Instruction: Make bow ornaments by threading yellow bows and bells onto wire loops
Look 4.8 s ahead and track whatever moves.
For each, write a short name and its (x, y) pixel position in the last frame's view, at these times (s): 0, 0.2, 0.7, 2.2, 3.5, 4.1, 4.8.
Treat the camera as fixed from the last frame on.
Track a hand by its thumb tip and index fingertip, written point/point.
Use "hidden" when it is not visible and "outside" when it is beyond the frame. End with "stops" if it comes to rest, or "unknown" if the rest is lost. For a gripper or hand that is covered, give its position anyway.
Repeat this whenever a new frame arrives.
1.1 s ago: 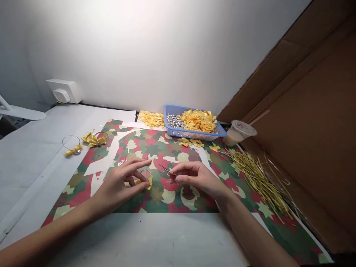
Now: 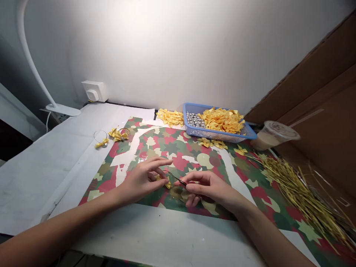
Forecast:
red and black thread snips: (181, 182) (183, 178) (183, 181) (184, 187) (184, 186) (192, 182) (201, 167)
wire loop with yellow bow and bell: (167, 182) (168, 182) (168, 188) stops
left hand: (167, 178)/(175, 164) (168, 179)/(175, 163) (169, 185)/(179, 168) (167, 190)/(180, 170) (168, 188)/(183, 174) (168, 189)/(182, 171) (169, 187)/(178, 161)
right hand: (184, 186)/(180, 186) (185, 181)/(184, 182) (185, 183)/(184, 185) (184, 189)/(185, 191) (184, 189)/(185, 190) (192, 185)/(192, 186) (178, 180)/(170, 181)

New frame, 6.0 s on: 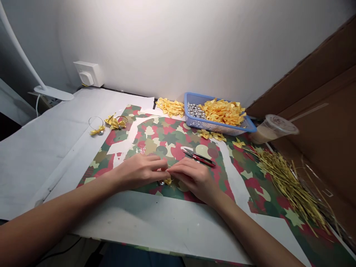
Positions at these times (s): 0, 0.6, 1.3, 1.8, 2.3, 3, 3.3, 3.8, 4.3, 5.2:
wire loop with yellow bow and bell: (165, 180) (166, 189) (168, 190) (168, 191) (167, 192) (167, 192) (167, 192) stops
left hand: (163, 171)/(165, 177) (165, 178)/(162, 187) (167, 189)/(163, 192) (169, 188)/(165, 191) (169, 189)/(164, 193) (170, 189)/(165, 193) (170, 188)/(165, 193) (168, 189)/(165, 193) stops
right hand: (173, 171)/(168, 175) (171, 182)/(167, 186) (174, 185)/(171, 190) (173, 187)/(172, 191) (174, 188)/(170, 190) (172, 187)/(170, 191) stops

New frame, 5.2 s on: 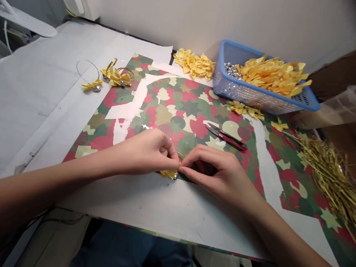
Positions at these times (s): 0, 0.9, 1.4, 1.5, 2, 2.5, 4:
left hand: (180, 166)/(174, 170) (175, 168)/(174, 172) (170, 167)/(175, 173) (168, 164)/(174, 172) (169, 162)/(173, 171) (168, 163)/(171, 173) (168, 166)/(173, 175)
right hand: (182, 166)/(183, 173) (182, 167)/(185, 173) (184, 166)/(188, 173) (183, 165)/(187, 173) (183, 166)/(191, 174) (184, 167)/(193, 175) (185, 168)/(182, 175)

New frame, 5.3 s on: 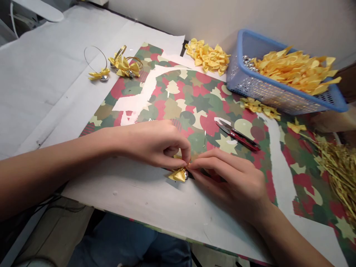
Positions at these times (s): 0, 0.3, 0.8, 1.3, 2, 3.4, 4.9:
left hand: (177, 161)/(183, 168) (177, 161)/(181, 170) (178, 159)/(183, 167) (178, 159)/(183, 165) (178, 159)/(181, 165) (175, 163)/(181, 168) (171, 159)/(177, 164)
right hand: (193, 167)/(190, 170) (194, 167)/(190, 171) (193, 168)/(190, 172) (194, 171)/(190, 174) (195, 172)/(186, 171) (200, 172)/(182, 173) (188, 167)/(184, 163)

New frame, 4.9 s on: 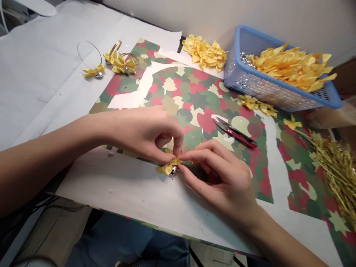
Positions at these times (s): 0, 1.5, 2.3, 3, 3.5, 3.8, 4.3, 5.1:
wire loop with yellow bow and bell: (172, 165) (174, 165) (177, 164) (174, 158) (175, 159) (175, 156) (177, 155) (179, 158)
left hand: (168, 157)/(173, 162) (166, 156)/(168, 163) (171, 156)/(175, 158) (172, 149)/(177, 151) (169, 153)/(175, 154) (167, 150)/(176, 151) (167, 144)/(174, 151) (173, 149)/(176, 153)
right hand: (184, 164)/(180, 161) (185, 160)/(180, 164) (187, 157)/(184, 160) (186, 160)/(180, 159) (185, 161)/(180, 159) (185, 160)/(180, 158) (189, 157)/(187, 155) (190, 152)/(187, 155)

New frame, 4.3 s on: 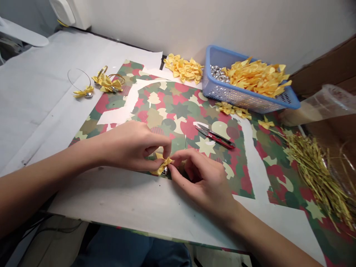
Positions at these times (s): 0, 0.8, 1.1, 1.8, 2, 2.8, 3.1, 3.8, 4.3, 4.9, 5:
wire loop with yellow bow and bell: (164, 165) (165, 167) (166, 166) (167, 163) (166, 168) (169, 163) (168, 166) (167, 171) stops
left hand: (154, 155)/(160, 161) (160, 159)/(162, 162) (163, 160)/(162, 162) (160, 152)/(162, 156) (163, 153)/(167, 161) (164, 152)/(162, 156) (163, 154)/(160, 159) (166, 159)/(155, 165) (165, 160)/(152, 170) (162, 159)/(152, 168) (160, 159)/(152, 167)
right hand: (174, 165)/(171, 164) (174, 161)/(172, 164) (175, 161)/(173, 165) (178, 158)/(179, 163) (177, 156)/(178, 159) (180, 165)/(174, 163) (178, 164)/(174, 166) (178, 167)/(169, 170) (178, 170)/(169, 176) (177, 170)/(171, 171) (176, 171)/(171, 174)

